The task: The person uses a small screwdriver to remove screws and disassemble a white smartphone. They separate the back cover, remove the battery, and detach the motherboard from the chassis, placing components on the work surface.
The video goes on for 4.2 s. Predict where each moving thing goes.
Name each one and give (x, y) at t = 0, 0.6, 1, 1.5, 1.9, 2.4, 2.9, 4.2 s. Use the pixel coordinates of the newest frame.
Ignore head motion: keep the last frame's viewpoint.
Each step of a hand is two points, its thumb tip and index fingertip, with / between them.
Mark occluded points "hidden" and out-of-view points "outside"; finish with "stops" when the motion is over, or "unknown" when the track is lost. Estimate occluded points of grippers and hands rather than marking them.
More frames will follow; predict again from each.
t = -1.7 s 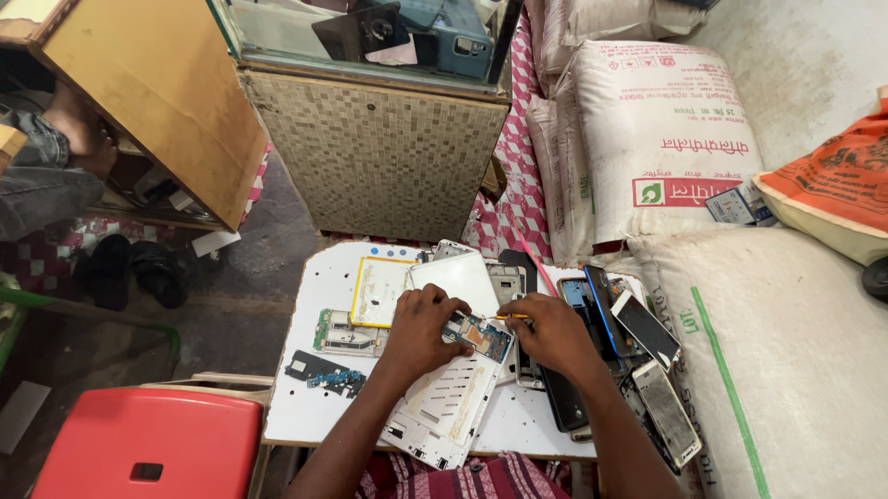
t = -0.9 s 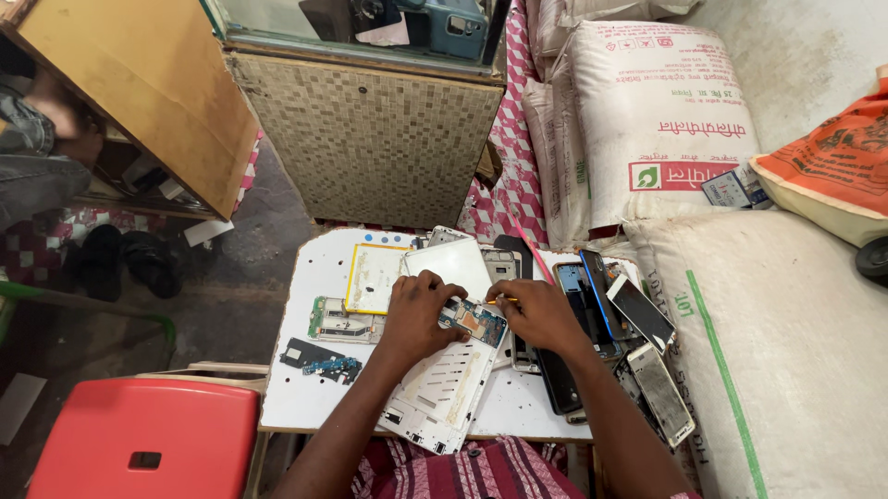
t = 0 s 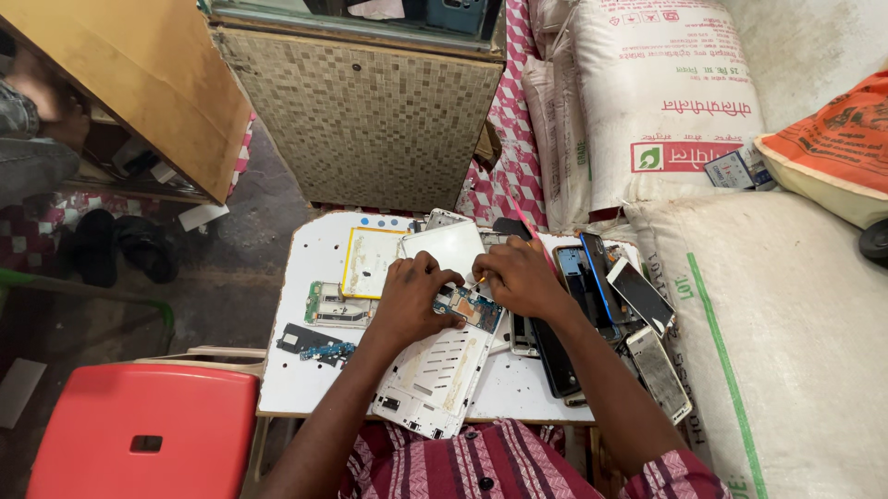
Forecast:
small orange screwdriver: (481, 280) (483, 277) (479, 277) (499, 274) (490, 280) (486, 285) (483, 285) (501, 294)
right hand: (494, 277)/(482, 277) (492, 272)/(478, 267) (483, 268)/(469, 260) (501, 280)/(492, 272) (501, 282)/(487, 275) (495, 277)/(484, 280) (484, 263)/(481, 246) (512, 292)/(506, 286)

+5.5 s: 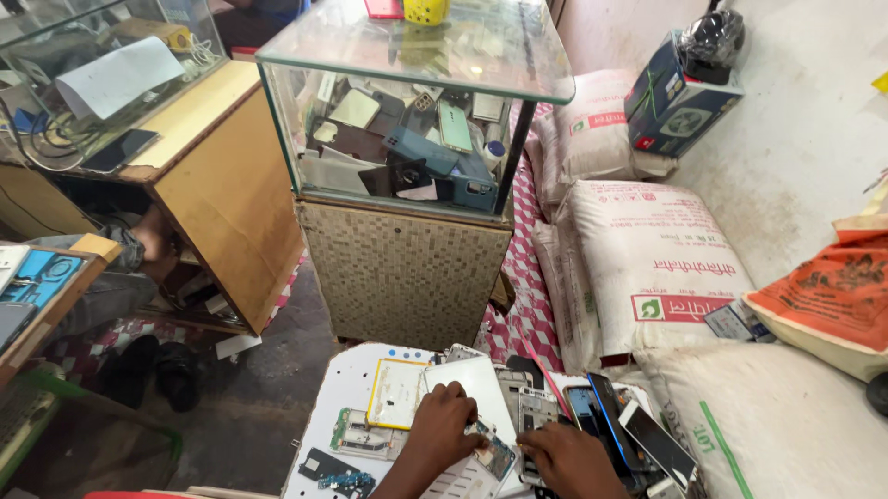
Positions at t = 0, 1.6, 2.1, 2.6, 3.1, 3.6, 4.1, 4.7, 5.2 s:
small orange screwdriver: hidden hidden hidden (536, 465) outside outside (545, 485) (535, 479) (535, 478)
white tablet chassis with circuit board: (461, 480) hidden (419, 453) (450, 485) (459, 494) (454, 495) (445, 489) stops
left hand: (485, 448)/(468, 426) (488, 434)/(476, 429) (498, 469)/(481, 443) (486, 474)/(484, 422) (498, 494)/(506, 445) (493, 492)/(496, 444) outside/(506, 440) outside/(504, 451) (520, 495)/(504, 448)

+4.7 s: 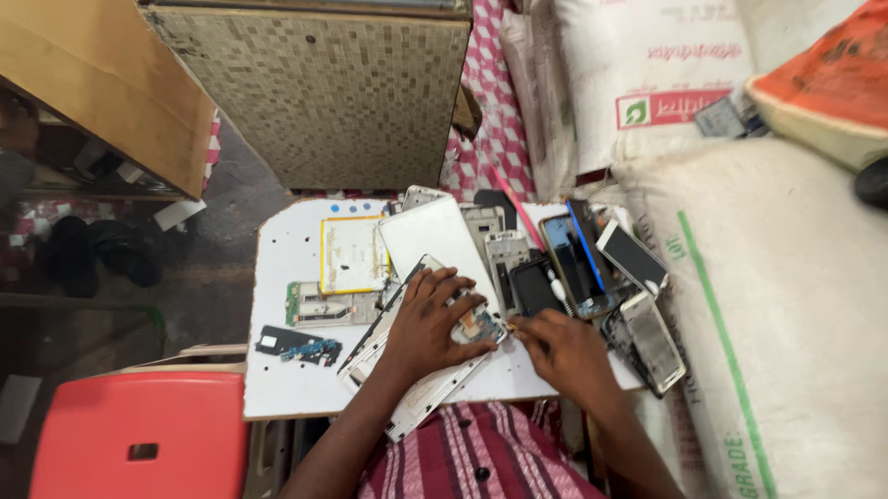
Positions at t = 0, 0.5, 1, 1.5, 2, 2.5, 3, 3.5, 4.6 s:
left hand: (494, 352)/(478, 306) (496, 346)/(478, 303) (490, 330)/(478, 302) (491, 340)/(479, 303) (494, 349)/(481, 304) (496, 370)/(479, 303) (497, 360)/(480, 299) (497, 354)/(480, 298) (499, 347)/(480, 296)
right hand: (522, 339)/(512, 325) (521, 334)/(511, 319) (522, 336)/(513, 322) (524, 338)/(514, 326) (518, 316)/(507, 318) (512, 314)/(508, 308) (511, 316)/(528, 314) (517, 323)/(519, 329) (511, 331)/(510, 317)

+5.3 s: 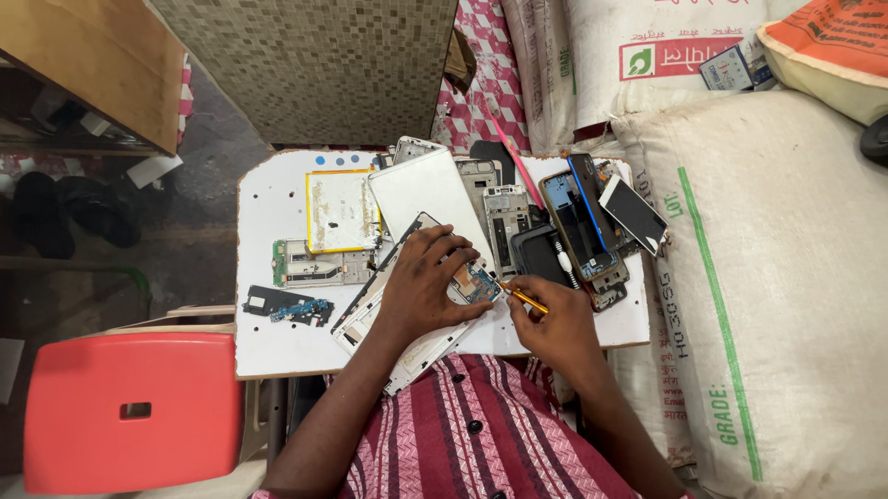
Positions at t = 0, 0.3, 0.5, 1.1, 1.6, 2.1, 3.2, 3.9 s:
small orange screwdriver: (523, 298) (527, 292) (538, 274) (508, 273) (506, 271) (520, 271) (504, 266) (499, 270)
left hand: (489, 306)/(472, 257) (490, 308)/(473, 258) (489, 308)/(472, 258) (487, 310)/(474, 256) (470, 312)/(468, 266) (474, 320)/(461, 274) stops
right hand: (511, 299)/(513, 281) (512, 291)/(516, 280) (527, 278)/(529, 268) (488, 280)/(522, 259) (493, 287)/(526, 258) (500, 287)/(543, 257) (490, 281)/(522, 255) (488, 282)/(518, 256)

